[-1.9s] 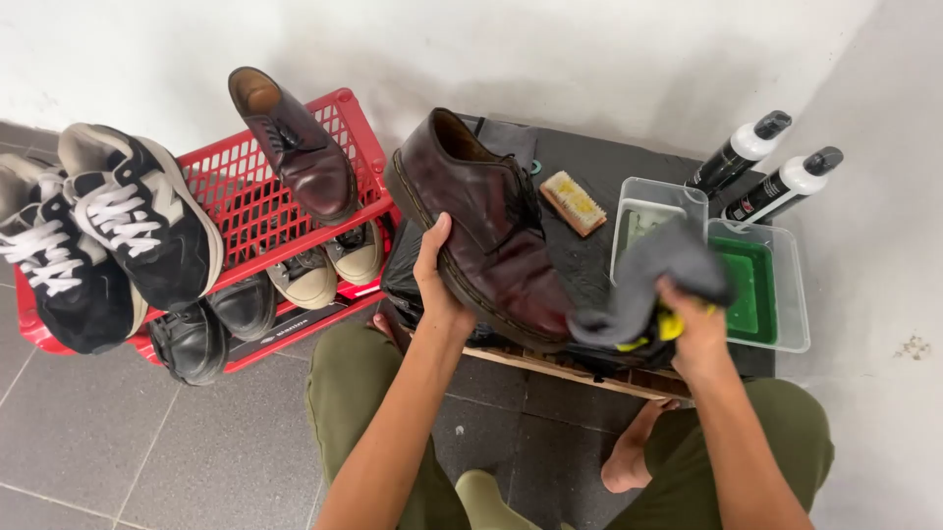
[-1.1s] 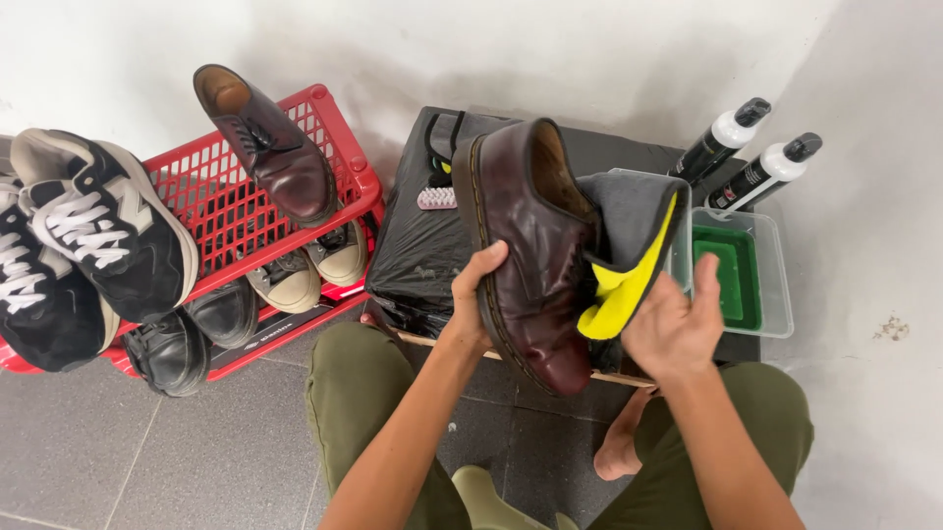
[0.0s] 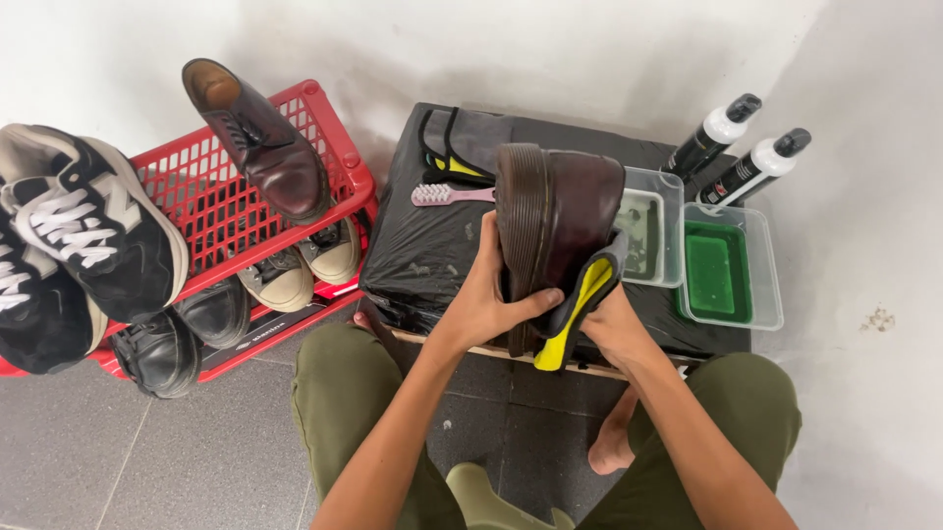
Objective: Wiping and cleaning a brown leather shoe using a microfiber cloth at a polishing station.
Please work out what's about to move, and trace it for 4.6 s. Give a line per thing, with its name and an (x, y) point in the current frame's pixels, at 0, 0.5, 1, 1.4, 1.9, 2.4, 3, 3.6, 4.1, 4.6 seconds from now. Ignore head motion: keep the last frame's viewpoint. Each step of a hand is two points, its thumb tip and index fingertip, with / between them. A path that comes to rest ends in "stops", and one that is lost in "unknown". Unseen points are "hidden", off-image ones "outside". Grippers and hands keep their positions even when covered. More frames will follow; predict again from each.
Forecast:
brown leather shoe: (553, 238) (543, 254) (535, 234) (540, 251) (564, 240) (541, 233) (515, 235) (464, 218) (465, 223) (495, 235)
grey and yellow microfiber cloth: (581, 302) (577, 279) (582, 263) (595, 279) (611, 267) (650, 227) (687, 239) (516, 280) (539, 285) (649, 225)
left hand: (563, 296)/(519, 199) (554, 230)/(517, 215) (599, 267)/(508, 219) (606, 273)/(519, 237) (575, 250)/(526, 244) (519, 187)/(492, 198) (472, 190)/(511, 208) (429, 188)/(474, 203) (412, 186)/(456, 201) (421, 198)/(481, 197)
right hand: (565, 303)/(573, 256) (567, 267)/(555, 267) (563, 252)/(578, 237) (581, 271)/(603, 240) (609, 251)/(668, 202) (679, 194)/(702, 188) (632, 200)/(648, 168) (505, 310)/(545, 201) (528, 319)/(541, 215) (670, 224)/(649, 219)

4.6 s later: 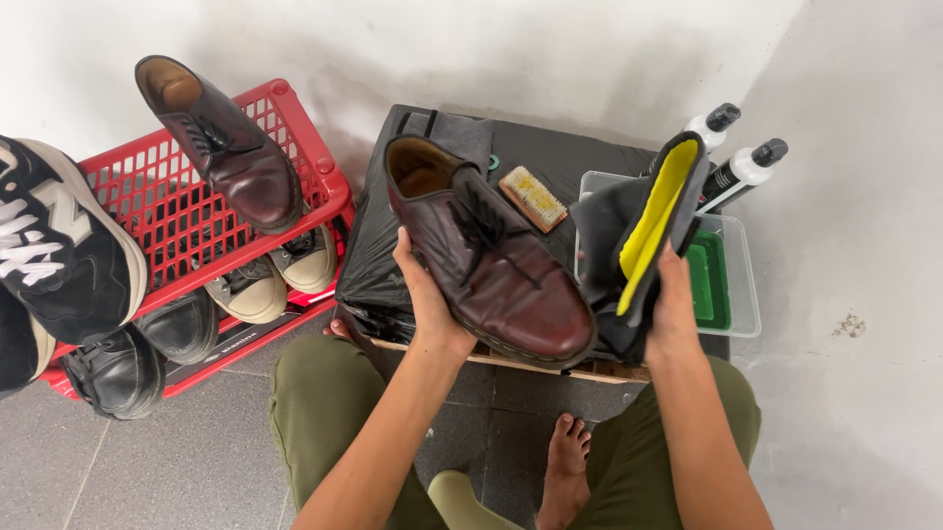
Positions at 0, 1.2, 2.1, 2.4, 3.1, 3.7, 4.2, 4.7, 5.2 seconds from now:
brown leather shoe: (483, 256) (470, 241) (471, 214) (472, 251) (526, 269) (524, 242) (532, 244) (476, 237) (478, 242)
grey and yellow microfiber cloth: (639, 243) (521, 316) (536, 286) (611, 262) (570, 269) (548, 271) (566, 271) (619, 262) (614, 261)
left hand: (405, 220)/(467, 215) (431, 249)/(415, 252) (482, 185)/(433, 198) (420, 203)/(436, 199) (560, 264)/(510, 176) (505, 253)/(490, 238) (546, 246)/(501, 208) (425, 198)/(485, 207) (421, 211)/(475, 216)
right hand: (661, 243)/(639, 236) (505, 362)/(533, 267) (514, 309)/(550, 234) (649, 254)/(588, 230) (570, 262)/(529, 271) (590, 235)/(589, 238) (533, 280)/(545, 251) (643, 230)/(597, 234) (666, 269)/(600, 210)

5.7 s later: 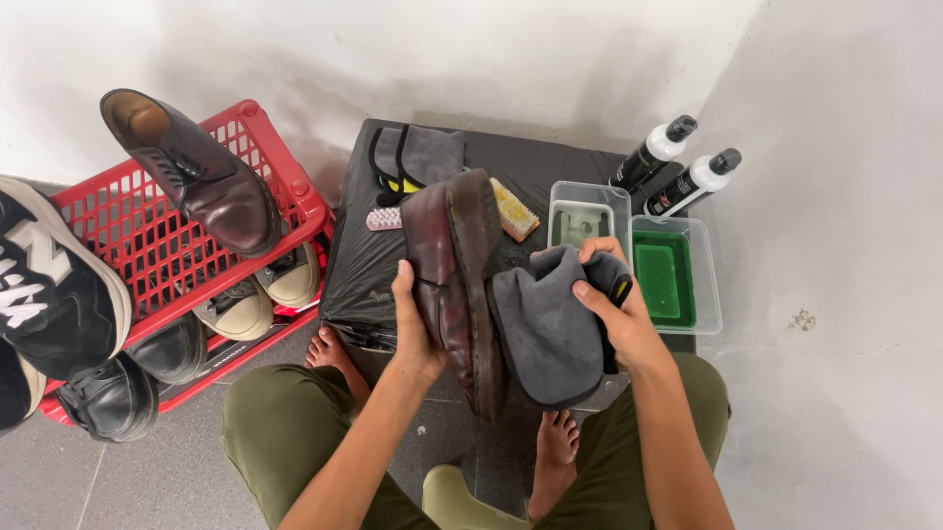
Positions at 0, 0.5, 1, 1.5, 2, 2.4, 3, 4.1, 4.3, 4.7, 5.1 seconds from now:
brown leather shoe: (454, 287) (483, 290) (474, 319) (460, 313) (465, 317) (465, 308) (466, 308) (448, 292) (478, 299) (479, 298) (419, 283)
grey and yellow microfiber cloth: (554, 324) (544, 385) (513, 313) (488, 309) (483, 315) (584, 261) (502, 296) (557, 290) (539, 306) (528, 303) (491, 323)
left hand: (402, 256)/(461, 263) (433, 275)/(503, 274) (445, 281)/(509, 286) (416, 274)/(486, 268) (409, 268)/(483, 273) (398, 260)/(474, 264) (423, 260)/(487, 271) (391, 252)/(456, 258) (449, 270)/(454, 253) (439, 268)/(433, 269) (371, 239)/(406, 243)
right hand: (562, 283)/(576, 260) (594, 296)/(551, 280) (555, 282)/(496, 213) (478, 380)/(459, 312) (463, 402)/(468, 292) (618, 234)/(659, 262) (506, 287)/(522, 229) (617, 262)/(564, 224) (559, 295)/(558, 305) (497, 318)/(508, 291) (483, 351)/(479, 324)

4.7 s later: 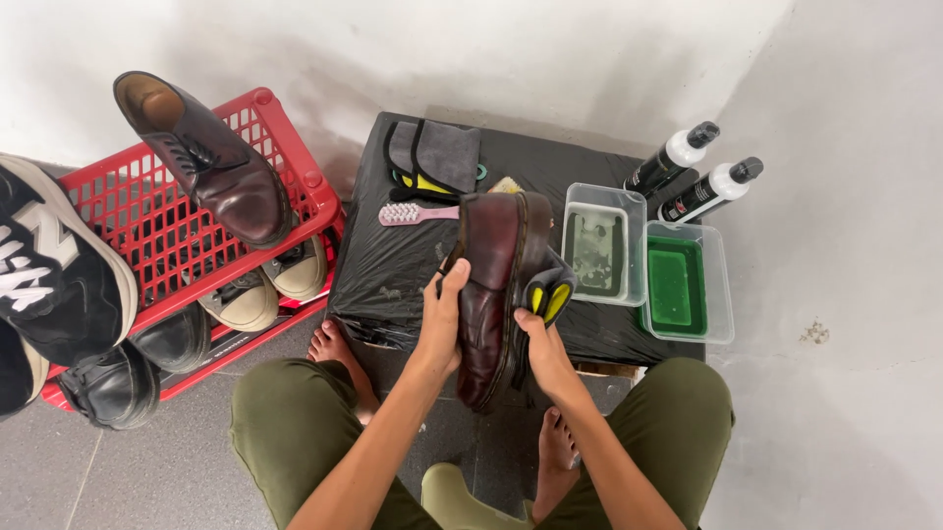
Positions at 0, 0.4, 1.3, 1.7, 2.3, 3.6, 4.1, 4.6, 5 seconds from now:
brown leather shoe: (497, 294) (440, 278) (493, 303) (470, 292) (448, 265) (416, 276) (448, 274) (429, 263) (424, 269)
grey and yellow microfiber cloth: (545, 302) (506, 321) (564, 329) (568, 310) (502, 306) (530, 326) (504, 309) (493, 315) (511, 310)
left hand: (461, 263)/(450, 263) (397, 231)/(426, 237) (419, 261)/(457, 253) (391, 256)/(461, 231) (434, 257)/(417, 254) (364, 232)/(378, 244) (433, 263)/(418, 253) (423, 258)/(398, 242) (385, 220)/(386, 252)
right hand: (514, 316)/(524, 288) (498, 349)/(494, 321) (540, 339)/(520, 314) (580, 289)/(556, 297) (562, 322)/(523, 246) (494, 353)/(512, 309) (506, 348)/(528, 242) (446, 347)/(489, 273) (473, 347)/(507, 290)

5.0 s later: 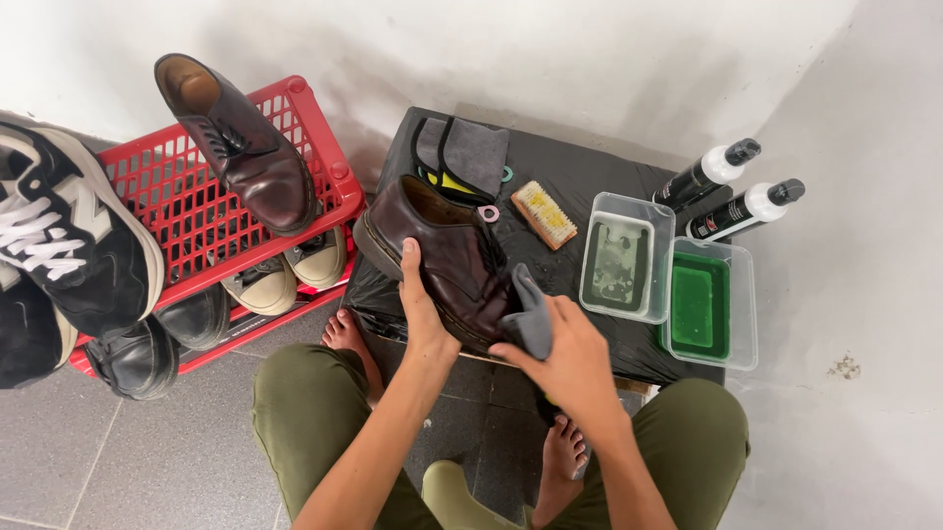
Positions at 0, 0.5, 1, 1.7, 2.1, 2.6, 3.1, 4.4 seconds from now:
brown leather shoe: (445, 268) (502, 285) (461, 253) (543, 316) (521, 305) (478, 286) (514, 301) (508, 288)
grey and yellow microfiber cloth: (530, 317) (629, 297) (520, 324) (602, 307) (569, 352) (706, 522) (664, 410) (597, 298)
left hand: (411, 217)/(408, 248) (486, 252)/(476, 249) (451, 234)/(419, 239) (567, 324)/(516, 260) (516, 308)/(498, 275) (452, 267)/(485, 255) (513, 270)/(490, 255) (506, 258)/(483, 244)
right hand: (489, 352)/(527, 296) (631, 324)/(638, 290) (500, 363)/(479, 324) (559, 335)/(567, 321) (543, 400)/(532, 342) (798, 503)/(760, 483) (743, 391)/(689, 344) (602, 319)/(568, 292)

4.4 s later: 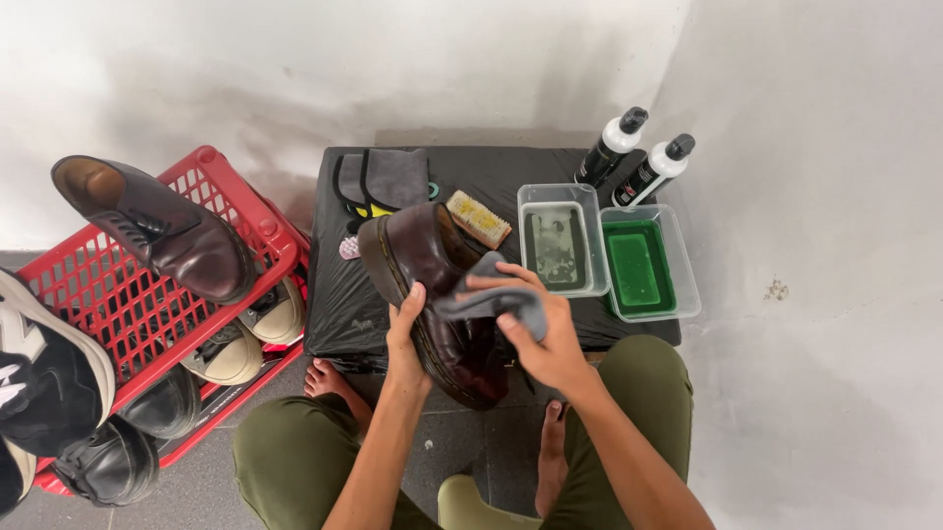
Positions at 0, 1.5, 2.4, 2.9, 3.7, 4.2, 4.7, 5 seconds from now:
brown leather shoe: (435, 303) (448, 318) (449, 320) (444, 308) (449, 277) (440, 280) (405, 264) (395, 268)
grey and yellow microfiber cloth: (495, 297) (495, 302) (584, 285) (523, 300) (518, 302) (527, 305) (486, 327) (466, 403)
left hand: (419, 278)/(406, 267) (460, 298)/(419, 273) (441, 305)/(418, 281) (428, 283)/(416, 261) (475, 297)/(395, 248) (484, 300)/(385, 244) (434, 268)/(344, 263) (388, 264)/(322, 253)
right hand: (500, 316)/(471, 297) (477, 332)/(446, 288) (626, 304)/(600, 268) (492, 338)/(498, 300) (484, 329)/(518, 267) (488, 317)/(502, 272) (493, 364)/(446, 331) (487, 399)/(463, 394)

